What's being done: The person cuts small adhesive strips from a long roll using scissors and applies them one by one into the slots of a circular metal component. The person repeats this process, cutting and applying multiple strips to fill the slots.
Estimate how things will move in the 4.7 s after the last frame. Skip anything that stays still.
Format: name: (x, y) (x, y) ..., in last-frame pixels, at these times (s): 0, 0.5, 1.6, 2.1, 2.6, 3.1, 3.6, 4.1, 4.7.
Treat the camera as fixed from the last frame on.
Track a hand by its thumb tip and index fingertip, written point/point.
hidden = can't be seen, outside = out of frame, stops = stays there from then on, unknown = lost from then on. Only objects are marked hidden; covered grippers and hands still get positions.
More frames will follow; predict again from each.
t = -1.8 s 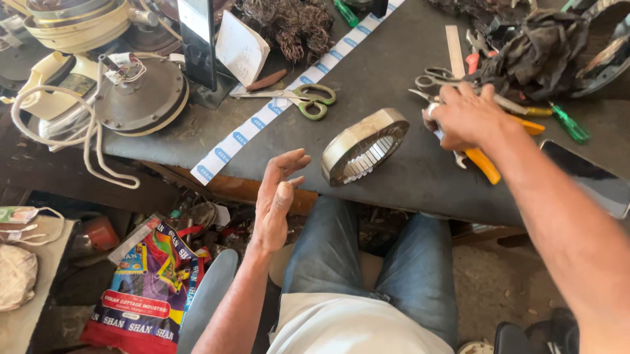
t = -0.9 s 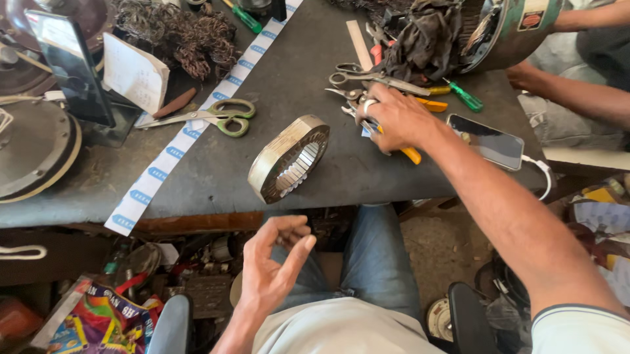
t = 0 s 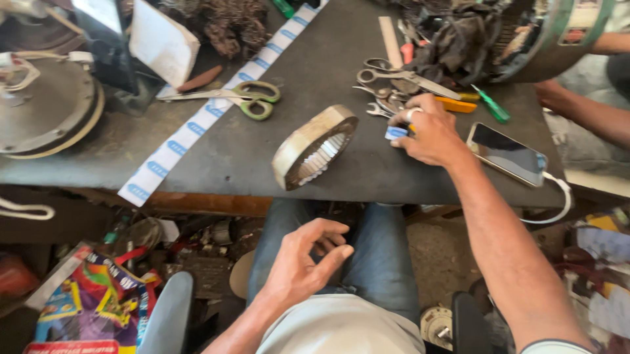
slotted metal stator ring: (315, 148) (315, 148) (315, 148) (315, 148) (326, 143) stops
small white and blue paper piece: (396, 133) (367, 223) (358, 230) (350, 230) (347, 163) (335, 157) (331, 160) (342, 160) (338, 160)
left hand: (350, 251)/(344, 230) (360, 226)/(365, 225) (345, 226)/(343, 230) (339, 224)/(338, 227) (317, 119)/(306, 100) (317, 131)/(310, 109) (320, 131)/(311, 108) (322, 129)/(311, 105) (326, 130)/(314, 103)
right hand: (394, 145)/(391, 127) (373, 231)/(364, 213) (360, 244)/(361, 214) (350, 237)/(352, 216) (346, 165)/(350, 155) (341, 160)/(345, 153) (339, 163)/(338, 157) (345, 170)/(350, 163) (343, 164)/(347, 158)

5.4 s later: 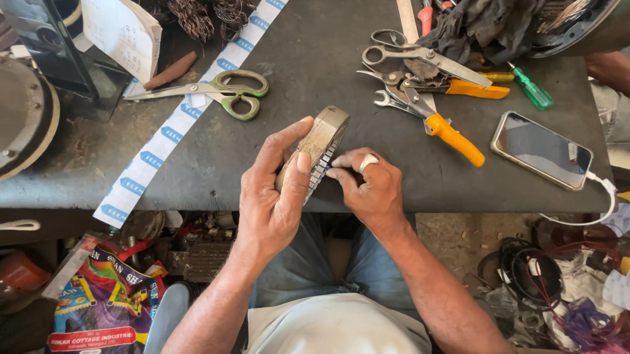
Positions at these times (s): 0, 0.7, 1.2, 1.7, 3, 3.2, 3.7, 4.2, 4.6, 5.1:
slotted metal stator ring: (315, 153) (324, 169) (338, 204) (335, 202) (356, 209) (353, 202) (314, 157) stops
left hand: (305, 156)/(306, 122) (296, 186)/(312, 150) (311, 237)/(309, 203) (303, 229)/(303, 193) (287, 158)/(305, 150) (286, 154)/(307, 150) (258, 189)/(298, 146) (264, 188)/(301, 151) (263, 194)/(302, 155) (259, 192)/(298, 154)
right hand: (333, 168)/(340, 163) (331, 182)/(368, 122) (333, 185)/(362, 151) (339, 185)/(364, 150) (345, 179)/(374, 135) (340, 181)/(350, 140) (327, 180)/(357, 114) (328, 181)/(363, 125) (325, 183)/(366, 127) (336, 181)/(340, 173)

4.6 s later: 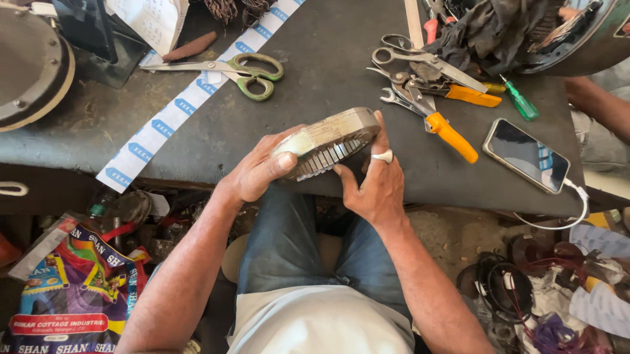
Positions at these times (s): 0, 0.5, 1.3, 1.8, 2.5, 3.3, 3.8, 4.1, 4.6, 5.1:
slotted metal stator ring: (327, 145) (325, 144) (323, 138) (332, 151) (332, 151) (335, 169) (332, 170) (334, 170) (330, 155) (330, 152)
left hand: (291, 162)/(321, 136) (289, 159)/(318, 134) (278, 152)/(320, 127) (317, 138)/(324, 137) (320, 146)/(323, 143) (310, 139)/(320, 133) (319, 142)/(323, 138) stops
right hand: (336, 168)/(383, 116) (348, 166)/(354, 157) (339, 162)/(342, 158) (338, 161)/(341, 154) (340, 163)/(342, 156) (319, 208)/(387, 145) (316, 214)/(386, 144) (333, 172)/(383, 136) (346, 158)/(374, 110) (350, 156)/(379, 109)

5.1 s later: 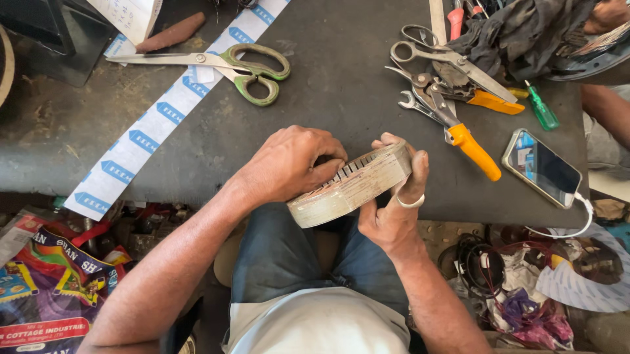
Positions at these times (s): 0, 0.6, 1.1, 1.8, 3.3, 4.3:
slotted metal stator ring: (350, 185) (355, 205) (364, 218) (354, 178) (322, 44) (332, 37)
left hand: (337, 167)/(339, 160) (329, 168)/(336, 159) (333, 161)/(339, 158) (351, 179)/(362, 161) (269, 54)/(255, 38) (168, 136)/(145, 128)
right hand: (368, 183)/(425, 155) (366, 206)/(424, 166) (356, 190)/(405, 165) (369, 194)/(388, 186) (384, 205)/(386, 204) (371, 196)/(374, 195)

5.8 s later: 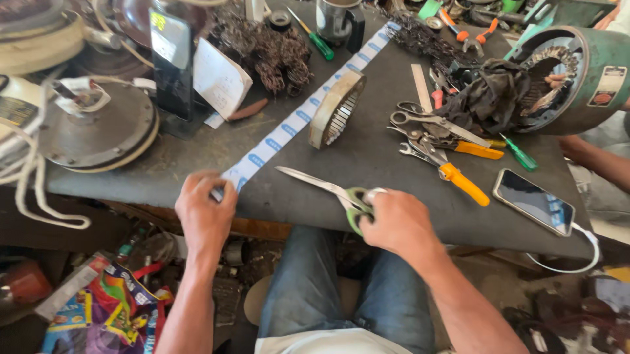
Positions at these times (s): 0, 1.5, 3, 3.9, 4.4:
green-handled scissors: (343, 194) (353, 182) (435, 178) (236, 263) (230, 254)
long white and blue strip: (307, 110) (272, 118) (255, 123) (252, 129) (252, 130)
small white and blue paper piece: (220, 192) (209, 208) (175, 213) (161, 214) (159, 213)
left hand: (228, 183)/(224, 182) (206, 223)/(204, 215) (175, 221)/(174, 219) (159, 222)/(158, 218) (156, 222)/(157, 218)
right hand: (363, 219)/(369, 206) (228, 211)/(237, 172) (469, 201)/(469, 183) (247, 289)/(254, 285) (237, 278)/(245, 277)

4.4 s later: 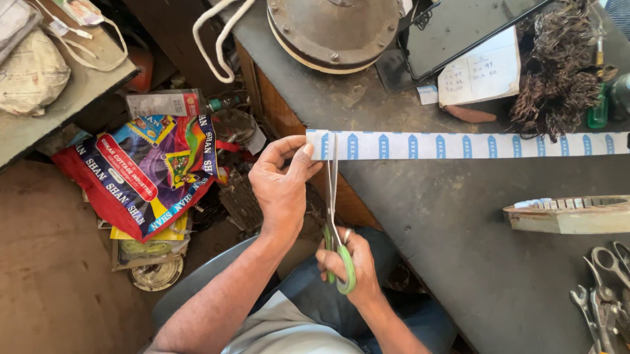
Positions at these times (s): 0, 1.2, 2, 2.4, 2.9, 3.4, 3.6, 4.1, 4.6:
green-handled scissors: (334, 228) (333, 222) (481, 214) stops
long white and blue strip: (467, 147) (476, 147) (465, 147) (465, 147) (490, 141) (492, 143) (499, 144) (502, 145) (484, 144)
small white and blue paper piece: (318, 144) (319, 148) (416, 255) (315, 162) (325, 143) (343, 146) (352, 154) (352, 169) (331, 170)
small white and blue paper piece: hidden hidden (555, 318) (580, 298) (585, 292) stops
left hand: (306, 147)/(306, 141) (309, 151)/(307, 143) (406, 252)/(407, 246) (306, 169)/(307, 162) (318, 141)/(317, 137) (332, 144)/(331, 139) (342, 150)/(340, 145) (334, 169)/(331, 158) (316, 181)/(312, 168)
right hand: (322, 253)/(323, 251) (319, 241)/(331, 249) (546, 320)/(547, 320) (548, 296)/(570, 303) (383, 242)/(386, 236) (359, 203)/(358, 199) (367, 194)/(367, 185) (371, 189)/(386, 157) (337, 175)/(360, 146)

